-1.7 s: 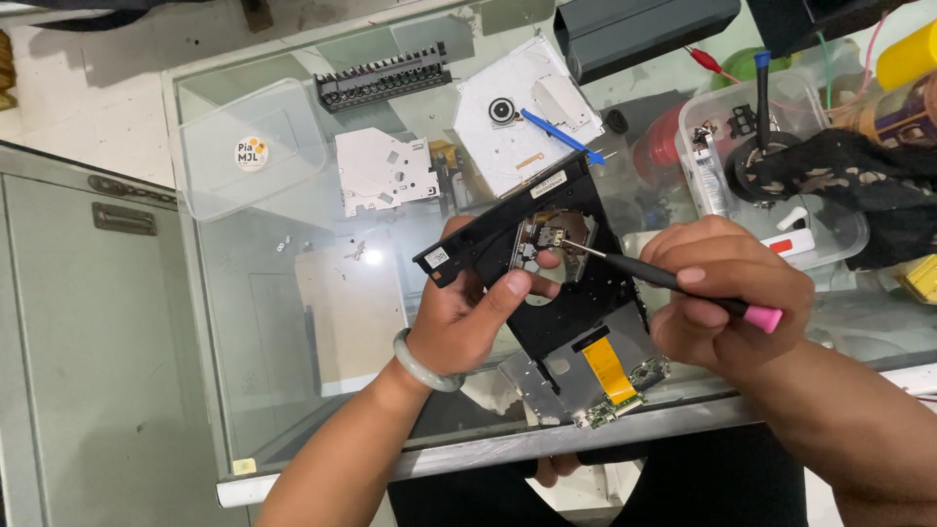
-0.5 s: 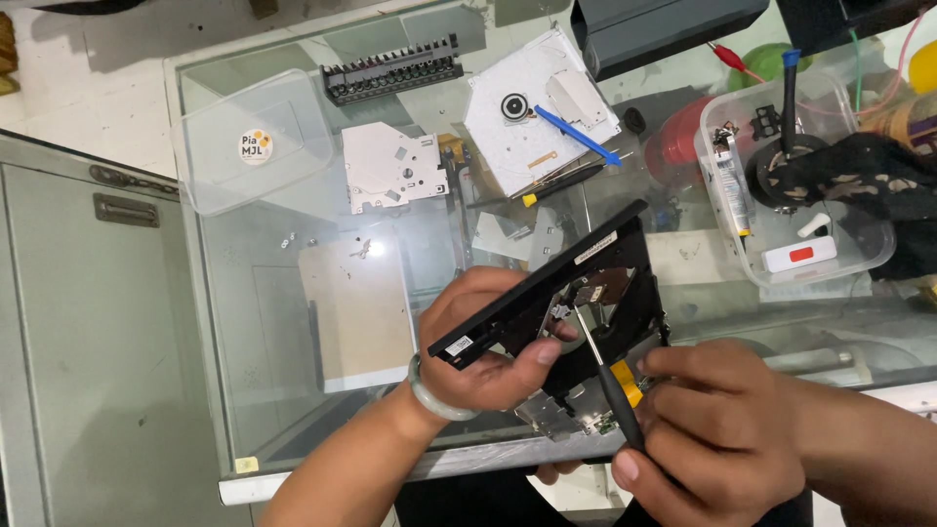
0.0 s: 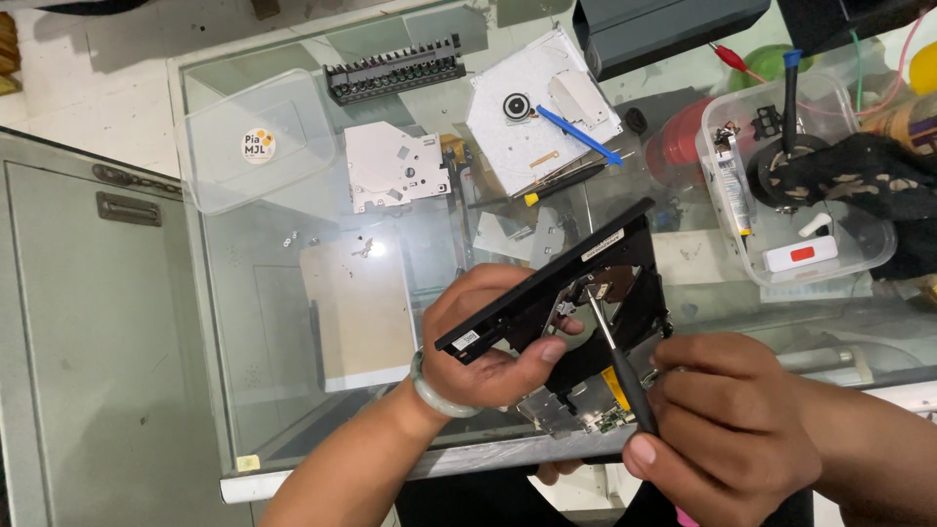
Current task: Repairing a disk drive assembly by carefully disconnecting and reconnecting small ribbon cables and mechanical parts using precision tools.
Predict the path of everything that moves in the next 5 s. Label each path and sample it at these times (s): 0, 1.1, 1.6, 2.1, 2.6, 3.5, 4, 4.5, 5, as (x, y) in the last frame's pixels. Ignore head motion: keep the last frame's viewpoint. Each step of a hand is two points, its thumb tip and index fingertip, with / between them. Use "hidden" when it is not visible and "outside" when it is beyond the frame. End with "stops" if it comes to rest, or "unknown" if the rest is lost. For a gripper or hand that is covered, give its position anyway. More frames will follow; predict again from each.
black optical drive tray assembly: (583, 319) (563, 299) (556, 314) (541, 293) (545, 302) (521, 280) stops
black precision screwdriver with pink cap: (638, 403) (564, 269) (502, 220) (588, 252) (489, 167) (611, 172) (596, 202) (570, 207) (455, 139)
left hand: (558, 339)/(536, 301) (533, 265)/(533, 243) (535, 274)/(523, 253) (500, 250)/(496, 241) (502, 243)/(504, 224) (471, 218)/(468, 202) (472, 219)/(471, 208) (474, 215)/(474, 206) (469, 212)/(470, 202)
right hand: (645, 445)/(647, 441) (547, 275)/(554, 263) (504, 251)/(572, 231) (580, 284)/(579, 238) (499, 180)/(505, 166) (626, 176)/(641, 135) (613, 208)/(618, 181) (568, 208)/(583, 188) (449, 157)/(481, 138)

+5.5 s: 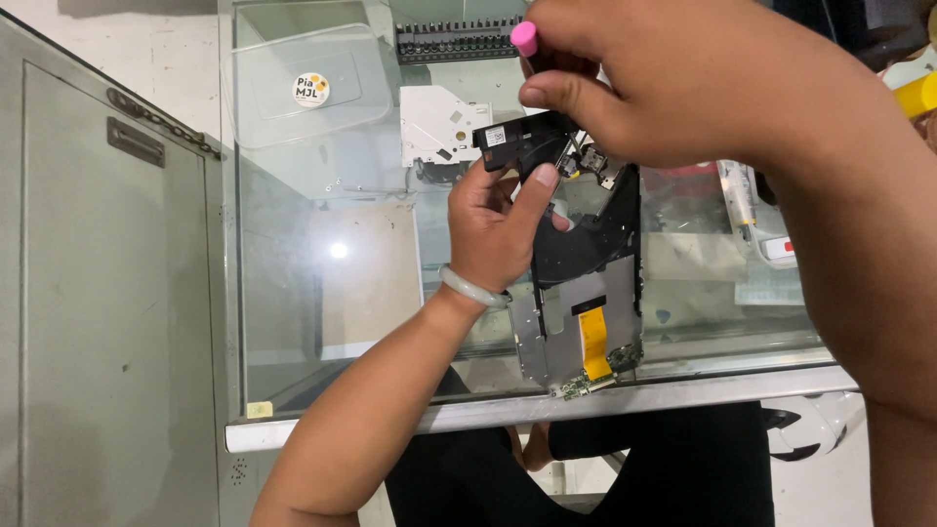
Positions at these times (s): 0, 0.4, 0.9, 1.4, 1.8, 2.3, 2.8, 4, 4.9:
black optical drive tray assembly: (581, 243) (575, 235) (579, 232) (577, 232) (581, 241) (586, 248) (589, 240) (607, 231) (591, 240)
black precision screwdriver with pink cap: (542, 73) (528, 64) (682, 135) (658, 146) (615, 123) (548, 79) (614, 75) (844, 160) (711, 277)
left hand: (550, 172)/(544, 170) (540, 170)/(534, 159) (544, 173)/(540, 167) (544, 171)/(538, 172) (552, 174)/(549, 172) (558, 183)/(555, 185) (552, 186)/(548, 185) (569, 213)/(565, 242) (553, 199)/(544, 209)
right hand: (534, 87)/(572, 83) (501, 77)/(545, 79) (677, 140)/(679, 125) (648, 153)/(652, 138) (588, 117)/(628, 137) (535, 88)/(567, 82) (612, 59)/(609, 78) (908, 173)/(868, 149) (742, 307)/(732, 280)

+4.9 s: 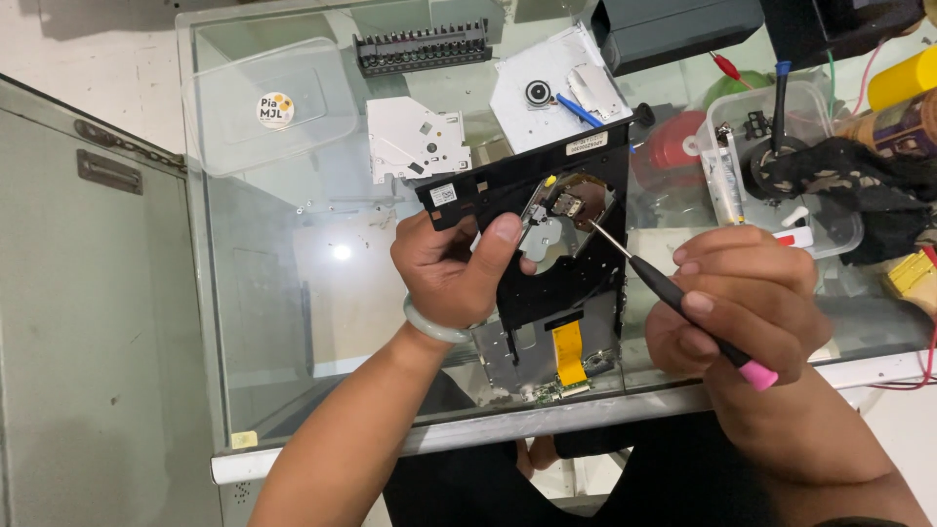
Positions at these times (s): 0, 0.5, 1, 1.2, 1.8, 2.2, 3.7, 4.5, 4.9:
black optical drive tray assembly: (556, 261) (554, 260) (561, 248) (563, 240) (552, 214) (557, 213) (580, 215) (590, 216) (592, 218)
black precision screwdriver with pink cap: (678, 299) (688, 281) (692, 287) (676, 288) (680, 247) (683, 248) (678, 179) (681, 204) (681, 206)
left hand: (513, 221)/(507, 230) (505, 218)/(500, 244) (505, 230)/(498, 253) (497, 225)/(478, 268) (496, 241)/(509, 209) (507, 239)/(515, 213) (525, 216)/(545, 153) (532, 220)/(543, 149) (536, 222)/(549, 156)
right hand: (710, 332)/(701, 301) (712, 304)/(709, 270) (703, 282)/(717, 270) (687, 292)/(698, 280) (693, 259)/(700, 241) (690, 254)/(711, 246) (718, 156)/(696, 172) (711, 190)/(692, 197) (708, 192)/(689, 199)

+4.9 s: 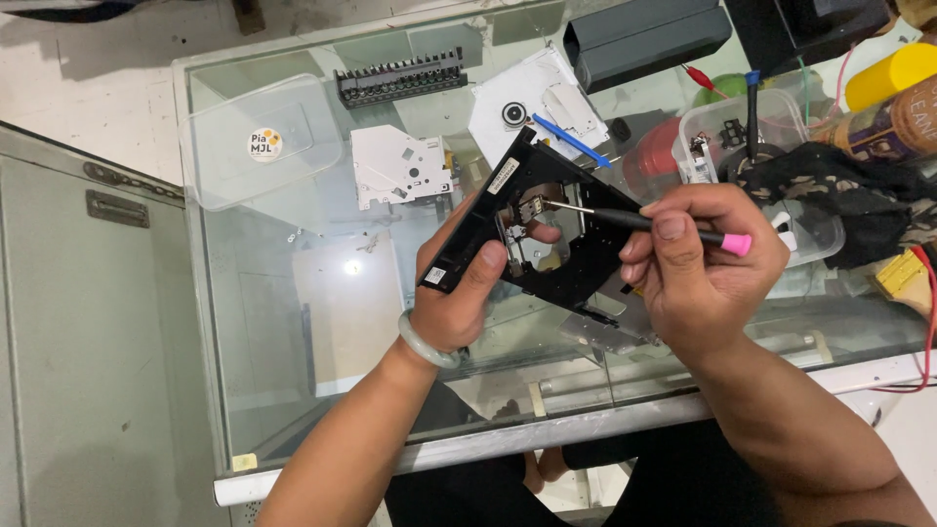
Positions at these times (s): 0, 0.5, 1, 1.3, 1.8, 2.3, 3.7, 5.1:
black optical drive tray assembly: (556, 239) (557, 246) (562, 242) (564, 249) (574, 267) stops
black precision screwdriver with pink cap: (644, 222) (644, 235) (592, 288) (652, 210) (692, 227) (670, 274) (664, 219) (665, 221)
left hand: (499, 246)/(515, 180) (490, 244)/(514, 189) (491, 244)/(517, 198) (494, 248)/(519, 195) (505, 260)/(527, 192) (503, 260)/(530, 198) (499, 250)/(525, 200) (498, 246)/(522, 195)
right hand: (667, 209)/(654, 215) (659, 230)/(642, 229) (588, 303)/(602, 286) (658, 199)/(652, 205) (725, 211)/(743, 208) (675, 283)/(701, 276) (674, 213)/(699, 207) (672, 217)/(680, 205)

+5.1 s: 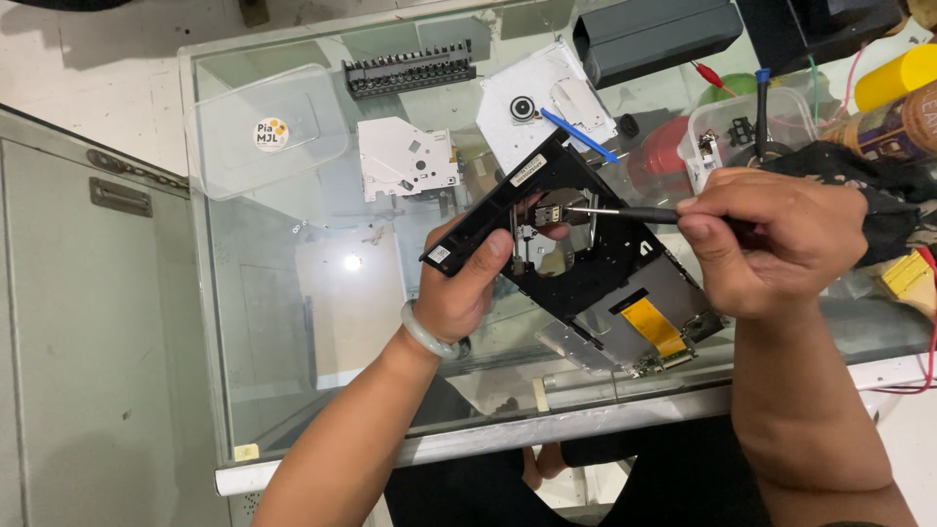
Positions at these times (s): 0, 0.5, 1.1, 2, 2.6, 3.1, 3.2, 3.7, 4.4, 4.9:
black precision screwdriver with pink cap: (674, 217) (673, 224) (663, 214) (660, 195) (660, 207) (677, 227) (687, 228) (666, 257) (658, 264) (652, 275)
left hand: (505, 239)/(530, 189) (510, 240)/(542, 193) (504, 238)/(523, 192) (504, 236)/(526, 192) (507, 238)/(528, 198) (507, 241)/(494, 268) (506, 240)/(509, 245) (507, 241)/(527, 202) (509, 241)/(508, 245) (507, 242)/(529, 205)
right hand: (681, 212)/(689, 201) (685, 216)/(691, 209) (682, 201)/(688, 196) (688, 181)/(679, 177) (678, 192)/(677, 190) (705, 236)/(701, 216) (723, 236)/(713, 221) (678, 276)/(689, 259) (669, 289)/(673, 267) (656, 298)/(670, 272)

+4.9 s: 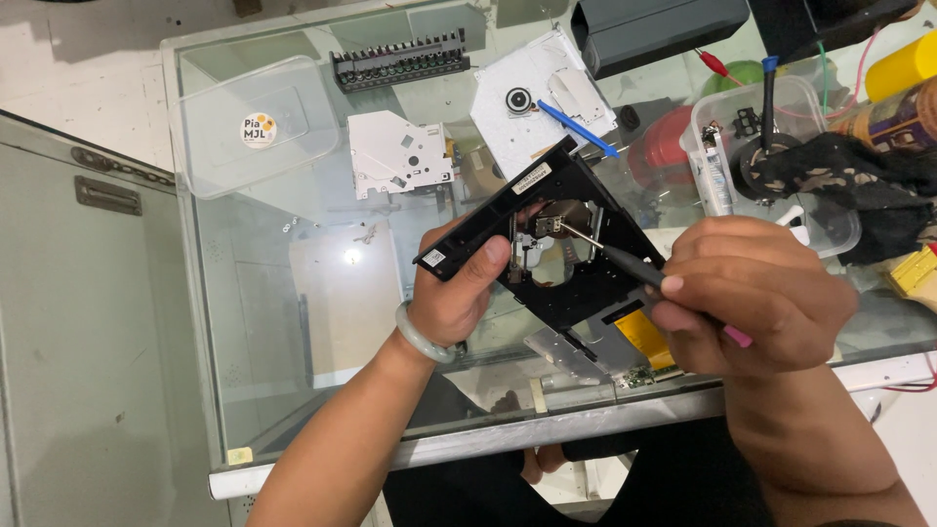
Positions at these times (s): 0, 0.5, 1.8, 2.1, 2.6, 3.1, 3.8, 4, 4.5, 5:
black optical drive tray assembly: (568, 266) (566, 264) (565, 263) (567, 263) (567, 264) (555, 251) (551, 244) (557, 244) stops
black precision screwdriver with pink cap: (653, 280) (645, 279) (645, 286) (630, 296) (627, 301) (642, 234) (621, 269) (615, 274) (621, 273) (648, 212)
left hand: (503, 243)/(525, 204) (502, 240)/(521, 203) (501, 242)/(519, 228) (508, 246)/(506, 258) (512, 246)/(528, 203) (486, 230)/(502, 186) (498, 233)/(514, 186) (506, 236)/(522, 191) (518, 244)/(535, 199) (501, 236)/(517, 186)
right hand: (657, 304)/(672, 277) (650, 308)/(662, 281) (644, 311)/(663, 288) (621, 335)/(648, 308) (610, 339)/(641, 320) (651, 245)/(658, 244) (624, 283)/(645, 291) (614, 292)/(628, 290) (622, 286)/(641, 300) (664, 201)/(661, 205)

